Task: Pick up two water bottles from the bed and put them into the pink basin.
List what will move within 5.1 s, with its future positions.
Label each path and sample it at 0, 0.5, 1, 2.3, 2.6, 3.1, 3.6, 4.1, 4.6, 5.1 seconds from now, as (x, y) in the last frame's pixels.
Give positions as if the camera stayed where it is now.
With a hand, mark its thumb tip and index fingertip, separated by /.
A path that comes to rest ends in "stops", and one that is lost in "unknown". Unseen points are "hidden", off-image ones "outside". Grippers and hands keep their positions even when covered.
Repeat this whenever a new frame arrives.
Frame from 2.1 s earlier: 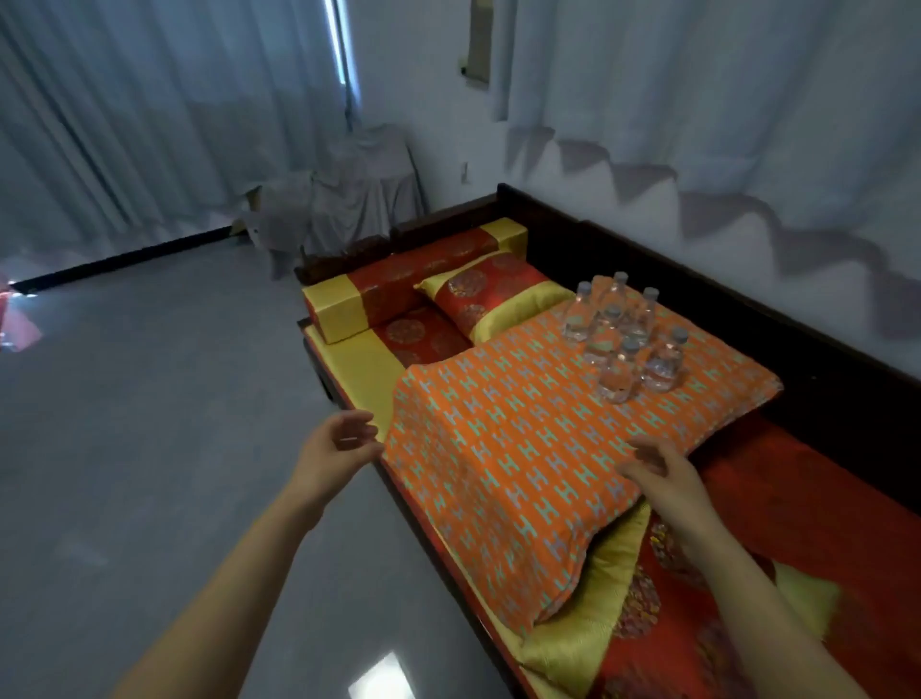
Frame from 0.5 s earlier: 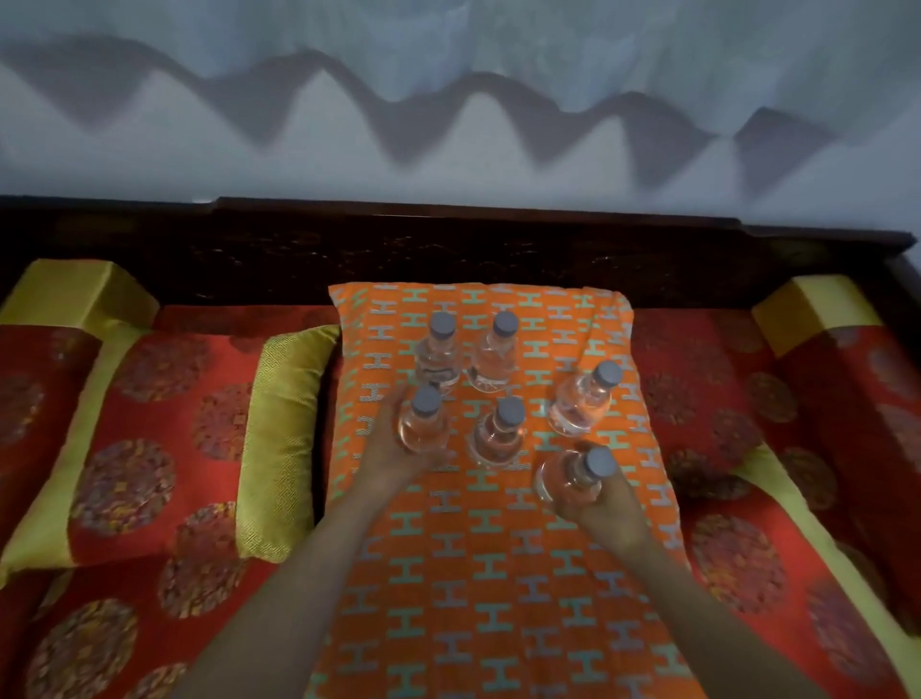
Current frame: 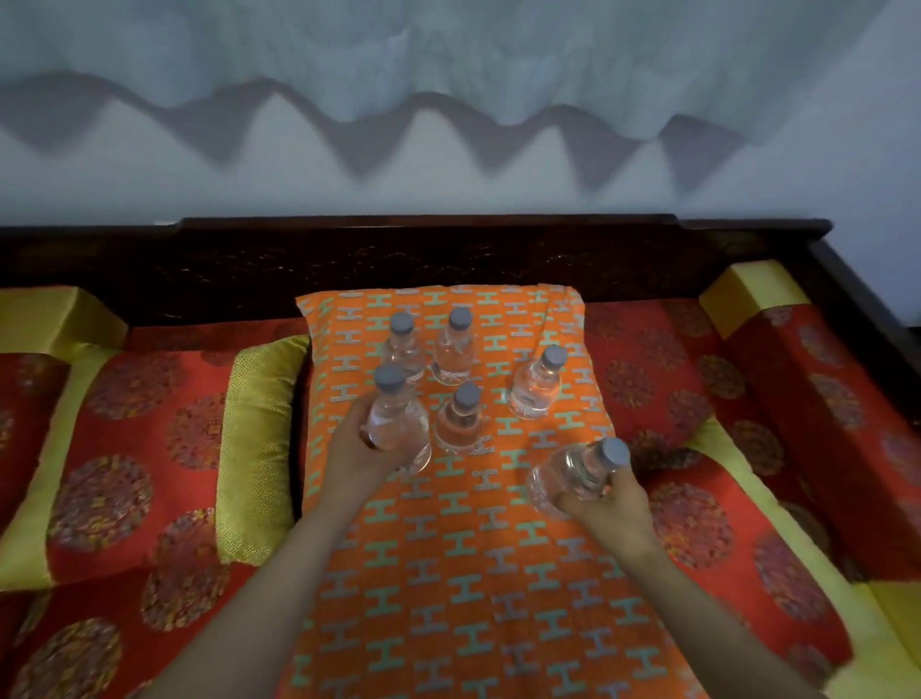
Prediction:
clear water bottle with grey cap: (397, 422) (680, 502) outside outside outside outside outside outside outside outside
clear water bottle with grey cap: (577, 474) outside outside outside outside outside outside outside outside outside
left hand: (422, 440)/(396, 405) (702, 530)/(690, 484) outside outside outside outside outside outside outside outside
right hand: (551, 496)/(570, 465) (916, 613)/outside outside outside outside outside outside outside outside outside

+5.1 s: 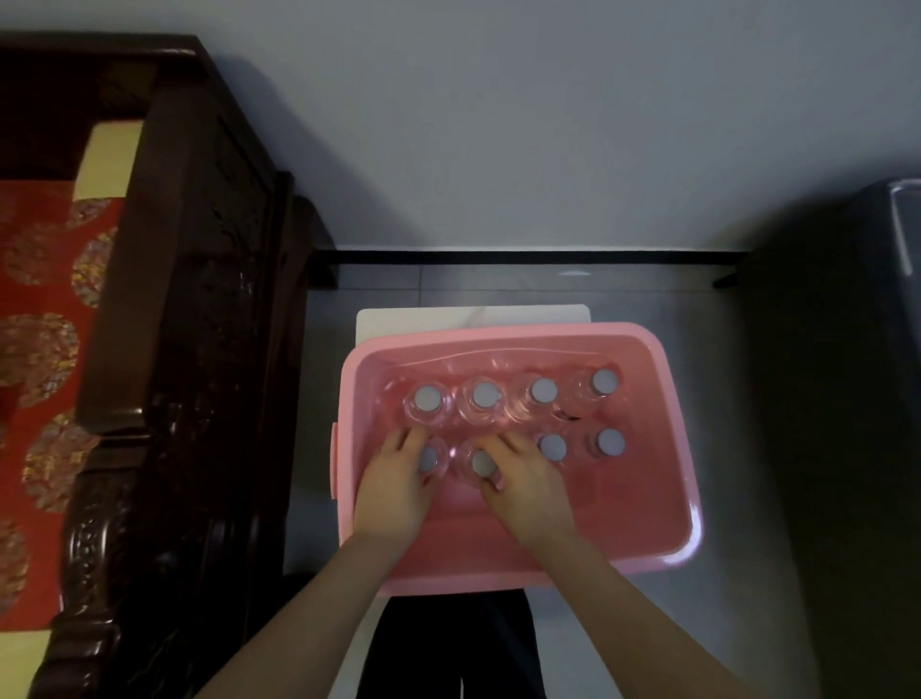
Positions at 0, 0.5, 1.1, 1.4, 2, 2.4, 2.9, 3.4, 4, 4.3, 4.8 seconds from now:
left hand: (435, 472)/(432, 436) (421, 466)/(431, 444) (293, 270)/(307, 249) (15, 460)/outside unknown
right hand: (489, 483)/(472, 450) (492, 467)/(479, 444) (561, 272)/(537, 260) (368, 345)/(341, 322) unknown

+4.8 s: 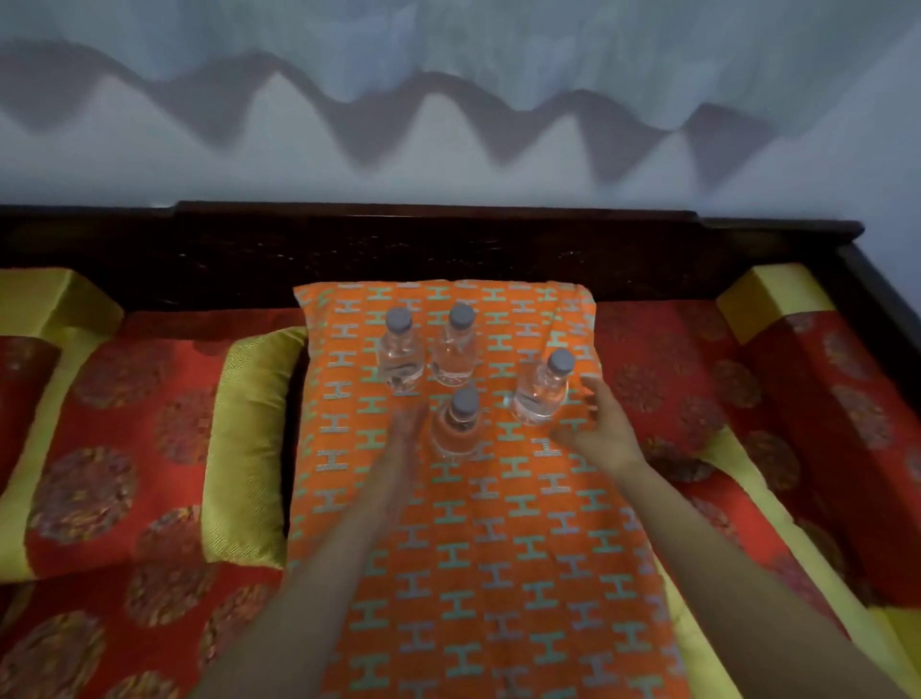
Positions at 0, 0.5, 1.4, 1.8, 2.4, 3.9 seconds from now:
clear water bottle with grey cap: (458, 424) (460, 422) (464, 406) (558, 422) outside outside
clear water bottle with grey cap: (544, 386) (543, 388) (623, 437) (791, 522) outside outside
left hand: (400, 405)/(428, 396) (488, 452)/(471, 395) (486, 445)/(469, 389) (585, 472)/(572, 416) outside outside
right hand: (545, 435)/(577, 383) (521, 404)/(549, 370) (597, 449)/(641, 414) (763, 535)/(822, 504) outside outside

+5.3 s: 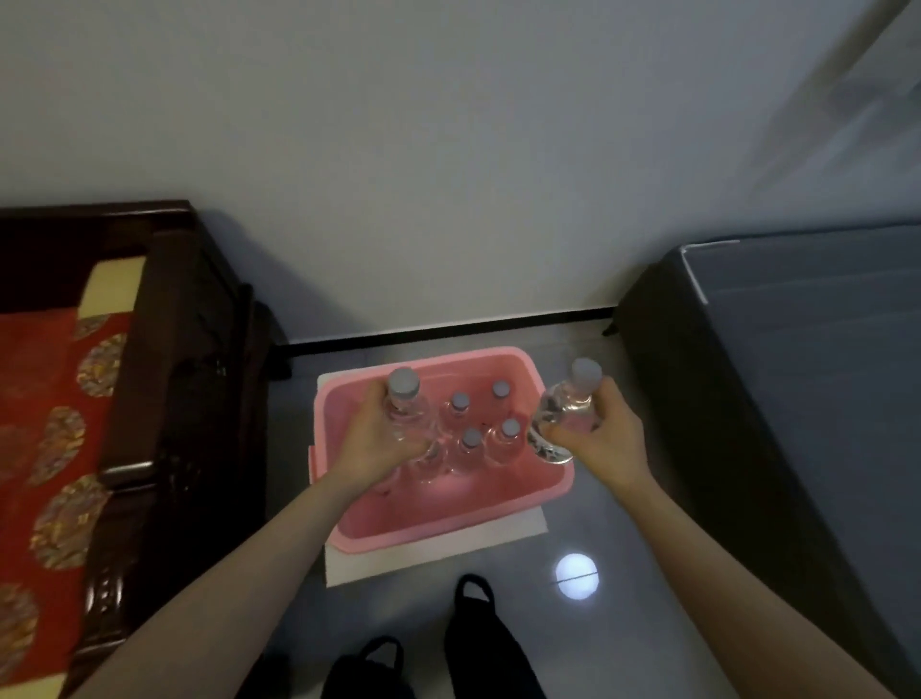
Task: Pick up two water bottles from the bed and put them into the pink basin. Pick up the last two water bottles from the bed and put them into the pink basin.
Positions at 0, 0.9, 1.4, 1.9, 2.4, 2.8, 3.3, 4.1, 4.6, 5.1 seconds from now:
clear water bottle with grey cap: (410, 414) (439, 470) (438, 485) (463, 483) (467, 484) (467, 484) hidden hidden hidden hidden
clear water bottle with grey cap: (564, 414) (504, 467) (503, 467) (507, 467) (507, 474) (507, 474) hidden hidden hidden hidden
left hand: (438, 442)/(410, 391) (459, 481)/(443, 443) (446, 495)/(449, 474) (456, 491)/(467, 471) (451, 419)/(452, 397) (262, 434)/(173, 367) outside unknown
right hand: (541, 431)/(568, 397) (513, 474)/(505, 467) (511, 468)/(502, 465) (515, 478)/(510, 465) (504, 407)/(504, 383) (418, 377)/(419, 347) outside unknown

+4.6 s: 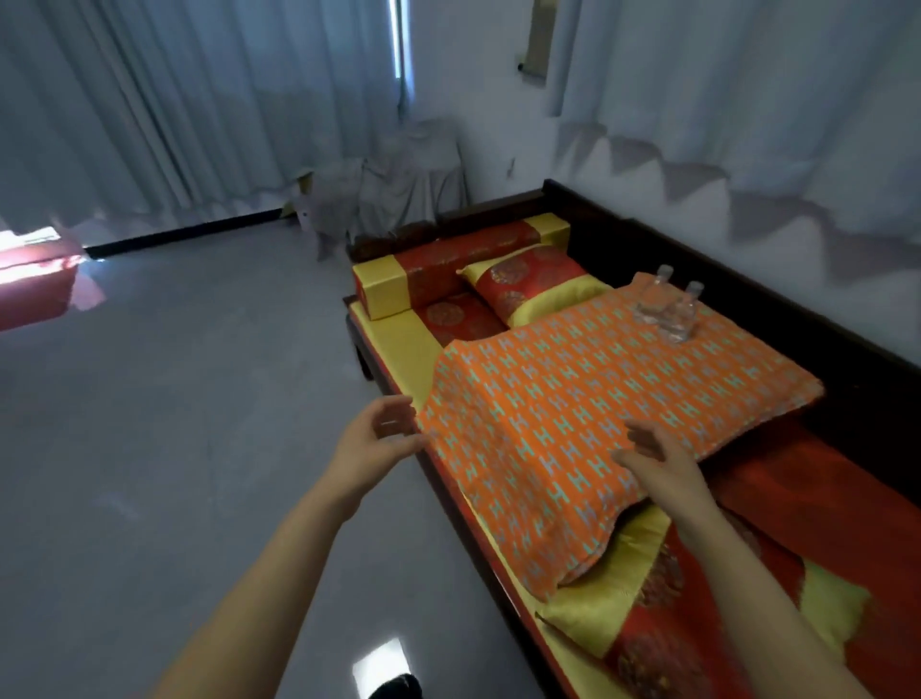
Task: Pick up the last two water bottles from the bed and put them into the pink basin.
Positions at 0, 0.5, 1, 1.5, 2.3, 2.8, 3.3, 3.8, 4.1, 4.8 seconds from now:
clear water bottle with grey cap: (655, 294) (655, 294) (655, 294) (655, 294) (662, 304) (646, 289) (677, 291) (733, 351) (776, 444) outside
clear water bottle with grey cap: (682, 313) (682, 313) (682, 313) (682, 313) (690, 322) (690, 318) (723, 344) (791, 454) (876, 673) hidden
left hand: (425, 442)/(415, 407) (459, 318)/(462, 320) (517, 249)/(519, 251) (601, 264)/(607, 261) (657, 299)/(674, 284) (645, 281)/(655, 270) (664, 283)/(686, 271) (703, 348)/(746, 327) (739, 446)/(801, 422) outside
right hand: (607, 455)/(617, 426) (592, 383)/(607, 368) (621, 317)/(637, 307) (657, 308)/(682, 309) (669, 307)/(700, 305) (670, 299)/(698, 301) (697, 330)/(728, 319) (755, 420)/(814, 422) (825, 593)/outside unknown

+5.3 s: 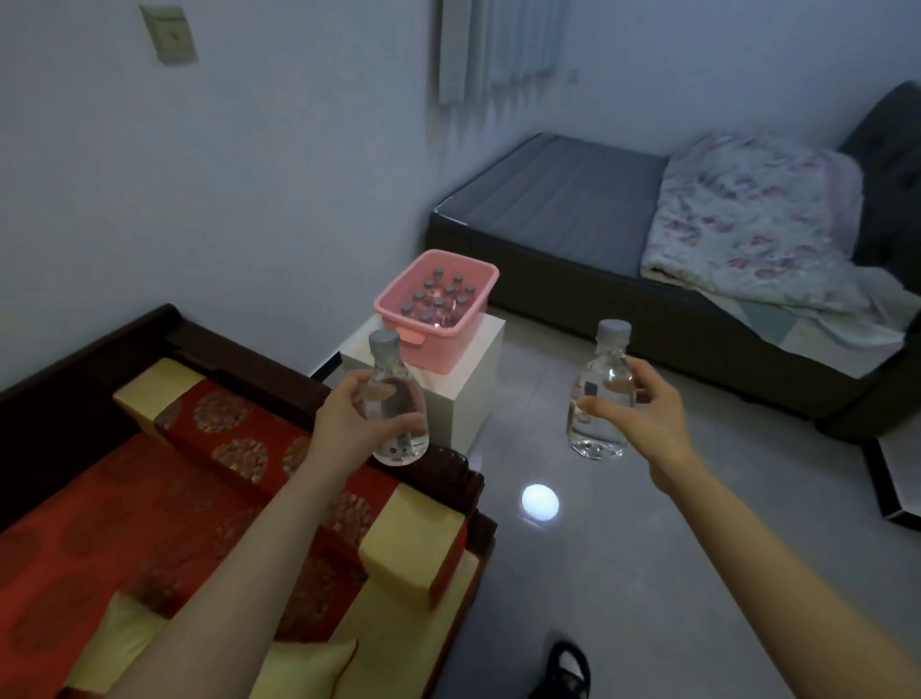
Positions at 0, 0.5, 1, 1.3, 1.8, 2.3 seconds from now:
clear water bottle with grey cap: (393, 401) (491, 289) (486, 236) (470, 215) (452, 231) (448, 260)
clear water bottle with grey cap: (602, 393) (624, 247) (572, 205) (536, 187) (480, 221) (455, 277)
left hand: (422, 424)/(390, 384) (512, 301)/(482, 272) (499, 249)/(479, 225) (479, 227)/(463, 209) (446, 235)/(441, 237) (447, 273)/(432, 272)
right hand: (578, 405)/(605, 360) (605, 266)/(616, 237) (558, 225)/(562, 203) (527, 207)/(525, 188) (477, 238)/(464, 224) (457, 292)/(445, 291)

